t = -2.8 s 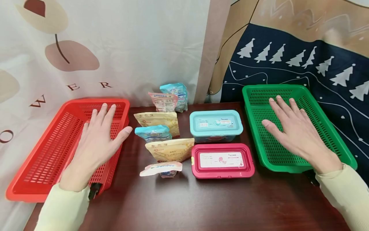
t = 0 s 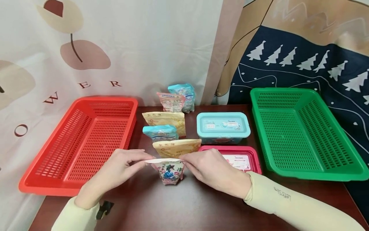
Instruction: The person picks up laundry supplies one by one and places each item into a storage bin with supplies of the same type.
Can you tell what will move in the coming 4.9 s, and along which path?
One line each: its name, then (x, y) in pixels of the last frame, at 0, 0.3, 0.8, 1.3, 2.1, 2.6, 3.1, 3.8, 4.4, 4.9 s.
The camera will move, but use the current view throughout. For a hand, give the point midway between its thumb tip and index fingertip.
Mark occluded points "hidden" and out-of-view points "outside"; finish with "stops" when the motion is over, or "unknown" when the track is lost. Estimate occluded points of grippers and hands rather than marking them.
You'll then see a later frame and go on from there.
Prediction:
pink floral detergent pouch: (168, 171) (162, 162) (148, 146) (119, 120) (100, 105) (90, 99) (105, 110) (105, 111) (118, 111) (119, 112)
red plastic basket: (84, 144) (84, 144) (84, 144) (84, 144) (84, 144) (84, 144) (84, 144) (91, 144) (104, 144) (104, 144)
left hand: (147, 162) (140, 151) (121, 128) (82, 95) (67, 84) (67, 87) (73, 90) (76, 91) (89, 94) (91, 98)
right hand: (176, 164) (169, 157) (152, 134) (111, 106) (94, 97) (88, 111) (117, 164) (119, 156) (131, 158) (130, 158)

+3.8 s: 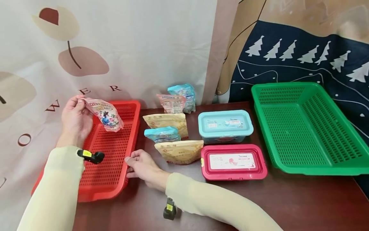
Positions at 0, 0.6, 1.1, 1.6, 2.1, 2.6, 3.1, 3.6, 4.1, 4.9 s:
pink floral detergent pouch: (105, 114) (119, 114) (120, 115) (119, 117) (115, 118) stops
red plastic basket: (93, 148) (106, 148) stops
left hand: (77, 97) (90, 99) (92, 103) (93, 104) (79, 101) (107, 102) (141, 132) (163, 147) (168, 149) (165, 148)
right hand: (121, 159) (133, 161) (133, 160) (132, 160) (137, 161) (147, 180) (160, 191) (193, 143) (189, 148) (188, 146)

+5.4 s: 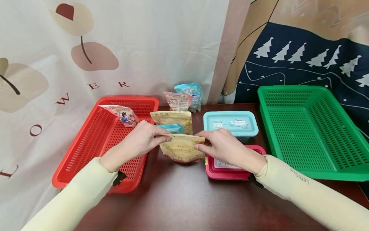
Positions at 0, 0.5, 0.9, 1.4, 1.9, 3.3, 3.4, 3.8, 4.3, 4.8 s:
yellow stand-up pouch: (182, 148) (167, 135) (145, 126) (128, 121) (119, 122) (123, 122) (123, 122) (123, 121) stops
left hand: (166, 140) (144, 125) (119, 114) (101, 113) (91, 114) (101, 118) (102, 118) (99, 116) (83, 107) (114, 115)
right hand: (190, 145) (185, 150) (155, 183) (142, 160) (136, 162) (138, 163) (138, 163) (138, 162) (137, 163) (144, 160)

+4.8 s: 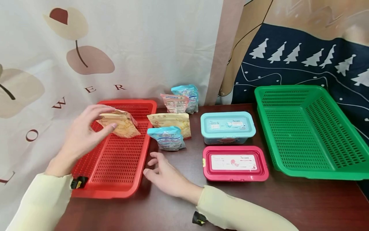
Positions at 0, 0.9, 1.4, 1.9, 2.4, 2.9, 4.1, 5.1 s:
blue detergent pouch: (168, 139) (168, 139) (168, 138) (168, 138) (168, 139) (169, 143) (173, 147) (170, 147)
left hand: (110, 118) (151, 129) (153, 134) (155, 134) (154, 138) (155, 139) stops
right hand: (141, 163) (176, 127) (170, 130) (167, 134) (168, 136) (168, 136) stops

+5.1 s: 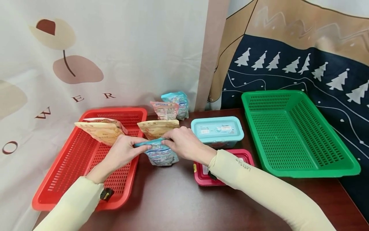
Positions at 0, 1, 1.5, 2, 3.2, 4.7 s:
blue detergent pouch: (159, 153) (137, 140) (107, 138) (100, 142) (103, 143) (98, 141)
left hand: (146, 147) (120, 133) (90, 130) (79, 135) (87, 138) (92, 118)
right hand: (155, 143) (134, 130) (117, 132) (127, 160) (125, 167) (148, 146)

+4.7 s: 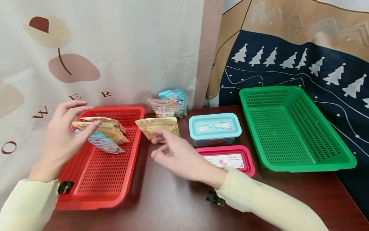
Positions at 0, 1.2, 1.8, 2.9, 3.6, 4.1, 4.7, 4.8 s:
yellow stand-up pouch: (159, 127) (160, 130) (160, 131) (158, 134) (150, 131) (132, 130) (106, 134) (100, 136)
left hand: (89, 117) (142, 120) (141, 127) (137, 128) (123, 127) (104, 124) (71, 125) (65, 127)
right hand: (146, 143) (164, 117) (165, 124) (162, 126) (152, 122) (138, 120) (117, 126) (112, 129)

